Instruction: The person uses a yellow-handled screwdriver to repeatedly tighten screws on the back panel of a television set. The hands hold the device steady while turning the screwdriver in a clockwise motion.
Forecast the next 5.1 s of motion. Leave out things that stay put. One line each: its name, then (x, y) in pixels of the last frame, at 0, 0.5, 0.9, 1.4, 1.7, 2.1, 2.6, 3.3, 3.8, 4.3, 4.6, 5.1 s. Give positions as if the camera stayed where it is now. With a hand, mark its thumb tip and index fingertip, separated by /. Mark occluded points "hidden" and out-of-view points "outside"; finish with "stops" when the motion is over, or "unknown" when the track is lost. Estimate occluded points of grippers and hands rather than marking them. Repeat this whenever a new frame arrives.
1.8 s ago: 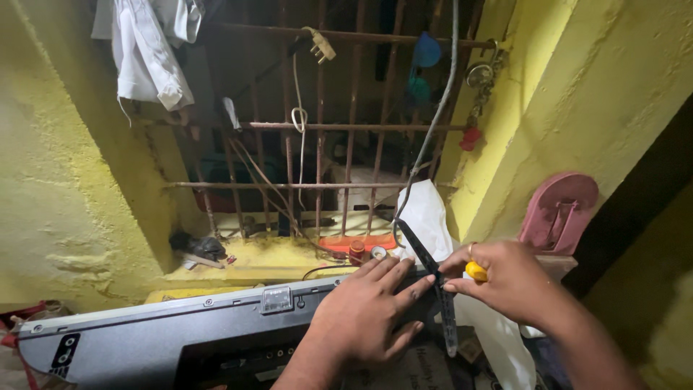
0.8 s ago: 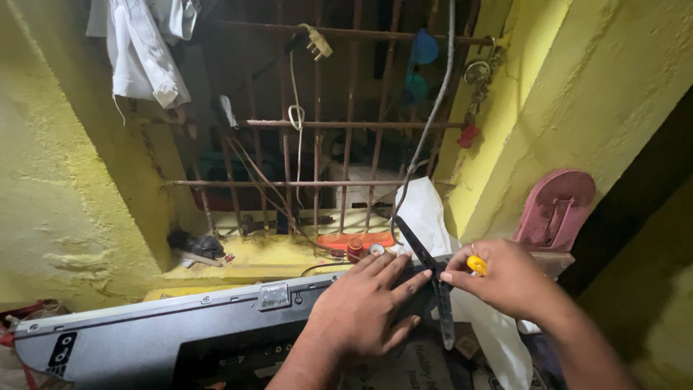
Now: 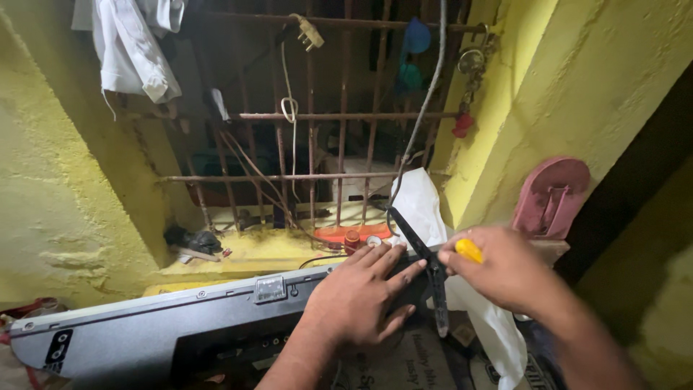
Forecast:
yellow-handled screwdriver: (468, 251) (459, 259) (454, 257) (460, 257) (462, 258) (462, 258) (462, 257) (462, 254) (464, 256) (464, 260) stops
flat-screen television: (236, 329) (235, 330) (236, 331) (237, 332) (235, 331) (237, 331) (238, 329) (238, 331) (238, 324) (238, 322) (239, 318) (242, 315)
right hand: (445, 255)/(448, 255) (435, 269)/(444, 266) (430, 268)/(448, 267) (432, 267)/(438, 268) (437, 269)/(443, 267) (437, 269)/(440, 268) (435, 267)/(442, 267) (436, 264)/(440, 266) (440, 267)/(440, 269) (436, 269)/(440, 270) stops

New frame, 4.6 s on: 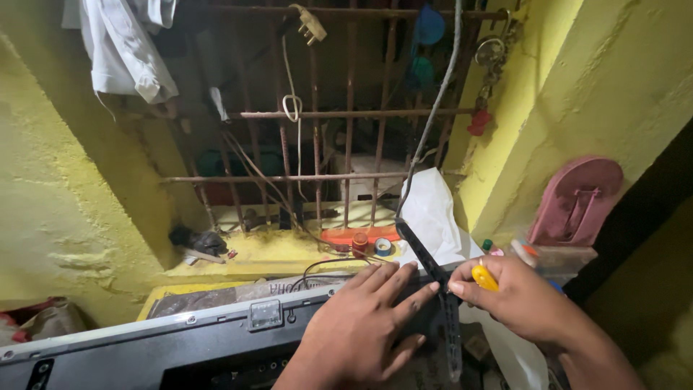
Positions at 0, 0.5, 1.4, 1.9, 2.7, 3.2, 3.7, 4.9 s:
yellow-handled screwdriver: (484, 278) (485, 283) (488, 283) (485, 286) (490, 260) (489, 260) (488, 264) (471, 264)
right hand: (451, 288)/(455, 292) (450, 290)/(453, 295) (451, 291)/(455, 295) (455, 297)/(458, 296) (502, 236)/(490, 237) (500, 245)/(493, 234) (501, 250)/(493, 241) (492, 236)/(486, 222)

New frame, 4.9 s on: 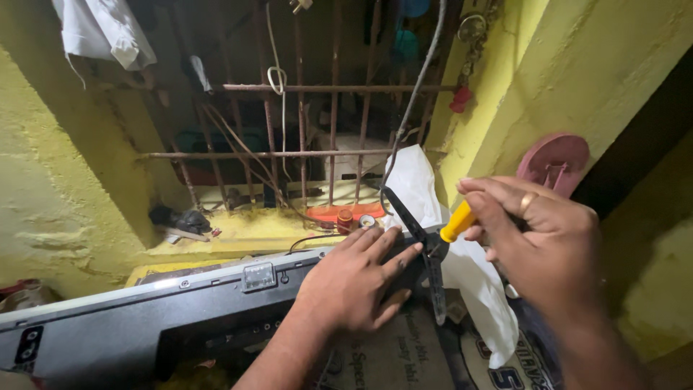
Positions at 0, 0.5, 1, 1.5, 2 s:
right hand: (477, 196)/(470, 184) (469, 187)/(458, 183) (459, 194)/(466, 185) (462, 196)/(454, 183) (465, 191)/(451, 170)

